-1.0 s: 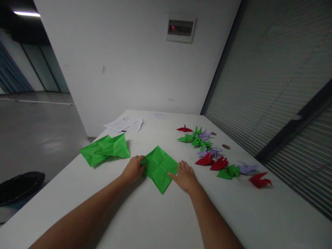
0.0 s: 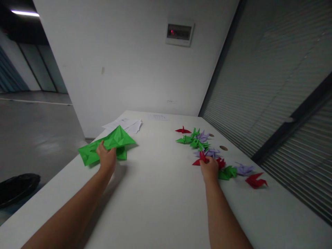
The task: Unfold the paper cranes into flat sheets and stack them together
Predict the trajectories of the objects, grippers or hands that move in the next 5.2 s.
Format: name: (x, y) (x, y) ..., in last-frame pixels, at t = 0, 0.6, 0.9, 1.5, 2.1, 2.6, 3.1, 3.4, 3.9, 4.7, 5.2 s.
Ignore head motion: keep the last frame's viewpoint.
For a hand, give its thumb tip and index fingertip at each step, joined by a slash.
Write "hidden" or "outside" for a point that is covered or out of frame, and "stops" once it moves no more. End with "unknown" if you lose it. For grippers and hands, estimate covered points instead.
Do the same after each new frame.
red paper crane: (202, 159) (184, 161) (161, 169) (158, 172) (159, 172) (158, 171) stops
left hand: (114, 147)/(106, 139) (144, 167)/(148, 166) (157, 178)/(160, 164) (155, 180)/(159, 173) (155, 174)/(152, 168) (157, 173)/(154, 171) (157, 173)/(159, 174) (157, 173)/(158, 172) (156, 173)/(155, 173) (156, 170)/(155, 172) (156, 174)/(153, 171)
right hand: (203, 160)/(204, 157) (187, 158)/(185, 156) (165, 168)/(164, 165) (159, 170)/(162, 165) (158, 171)/(162, 169) (155, 177)/(159, 172) (156, 172)/(158, 174) (159, 169)/(159, 174) (159, 168)/(158, 174) (162, 172)/(162, 176) (163, 171)/(161, 171)

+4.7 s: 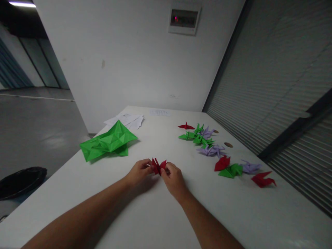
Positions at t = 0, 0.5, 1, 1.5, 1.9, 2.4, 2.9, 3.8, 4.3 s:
red paper crane: (159, 167) (160, 166) (161, 168) (161, 166) (160, 168) (155, 174) (154, 174) (156, 175) (157, 176)
left hand: (157, 167)/(156, 169) (157, 171)/(154, 168) (157, 172)/(155, 169) (157, 172)/(155, 165) (156, 174)/(156, 164) (157, 176)/(157, 167) (156, 170)/(153, 165) (158, 172)/(153, 167) (158, 182)/(157, 168)
right hand: (163, 169)/(163, 173) (164, 168)/(162, 169) (166, 167)/(164, 168) (164, 165)/(167, 169) (166, 163)/(169, 167) (160, 172)/(160, 172) (161, 173)/(155, 171) (159, 170)/(156, 170) (160, 170)/(161, 170)

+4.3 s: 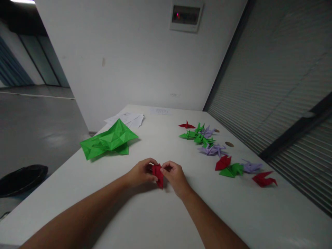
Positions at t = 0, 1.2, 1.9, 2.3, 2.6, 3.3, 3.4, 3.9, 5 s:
red paper crane: (158, 174) (151, 168) (157, 172) (158, 170) (157, 167) (159, 167) (159, 166) (159, 164) (158, 168)
left hand: (158, 181)/(158, 167) (152, 160)/(151, 162) (157, 166)/(159, 166) (159, 172)/(160, 167) (156, 169)/(157, 165) (156, 170)/(157, 163) (157, 169)/(157, 163) (156, 165)/(157, 160) (155, 165)/(150, 161)
right hand: (160, 169)/(162, 169) (152, 188)/(156, 164) (158, 170)/(160, 165) (160, 171)/(161, 164) (157, 176)/(158, 166) (165, 165)/(164, 165) (165, 164)/(164, 165) (163, 167)/(163, 167) (159, 170)/(167, 162)

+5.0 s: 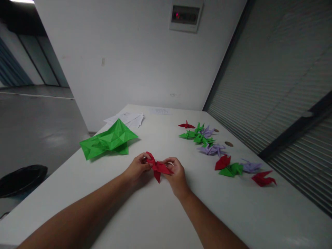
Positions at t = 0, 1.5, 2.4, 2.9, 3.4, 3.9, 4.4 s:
red paper crane: (158, 167) (156, 167) (156, 170) (160, 170) (161, 168) (160, 172) (159, 176)
left hand: (154, 165)/(149, 161) (158, 170)/(158, 164) (156, 169)/(154, 163) (155, 164)/(157, 163) (159, 175)/(157, 164) (158, 170)/(157, 165) (156, 175)/(157, 171)
right hand: (159, 170)/(166, 161) (159, 173)/(158, 171) (162, 174)/(155, 168) (163, 167)/(160, 168) (163, 164)/(164, 165) (162, 165)/(163, 166) (161, 167)/(163, 170)

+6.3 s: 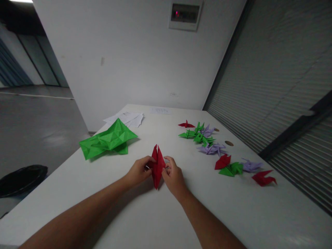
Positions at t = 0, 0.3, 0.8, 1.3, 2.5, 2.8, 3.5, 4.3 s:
left hand: (151, 171)/(156, 164) (154, 170)/(154, 163) (155, 165)/(152, 162) (154, 169)/(155, 165) (157, 169)/(156, 167) (157, 169)/(155, 169) (157, 167)/(154, 169) (157, 165)/(154, 168)
right hand: (164, 170)/(163, 158) (162, 168)/(162, 161) (165, 166)/(164, 166) (159, 171)/(158, 168) (158, 171)/(158, 169) (155, 173)/(159, 170) (160, 167)/(166, 171) (157, 171)/(158, 165)

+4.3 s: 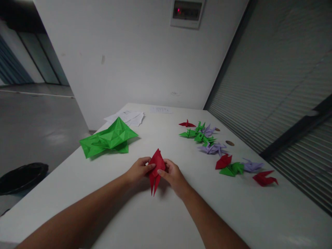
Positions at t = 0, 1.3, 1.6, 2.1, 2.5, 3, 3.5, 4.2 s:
left hand: (157, 165)/(154, 167) (159, 172)/(154, 170) (157, 165)/(154, 170) (157, 165)/(157, 170) (156, 165)/(156, 171) (156, 164)/(157, 171) (156, 166)/(156, 174) (152, 160)/(155, 161)
right hand: (158, 170)/(159, 164) (167, 172)/(167, 167) (168, 175)/(168, 166) (168, 172)/(163, 162) (167, 168)/(163, 163) (166, 168)/(163, 164) (162, 169)/(160, 164) (162, 174)/(159, 171)

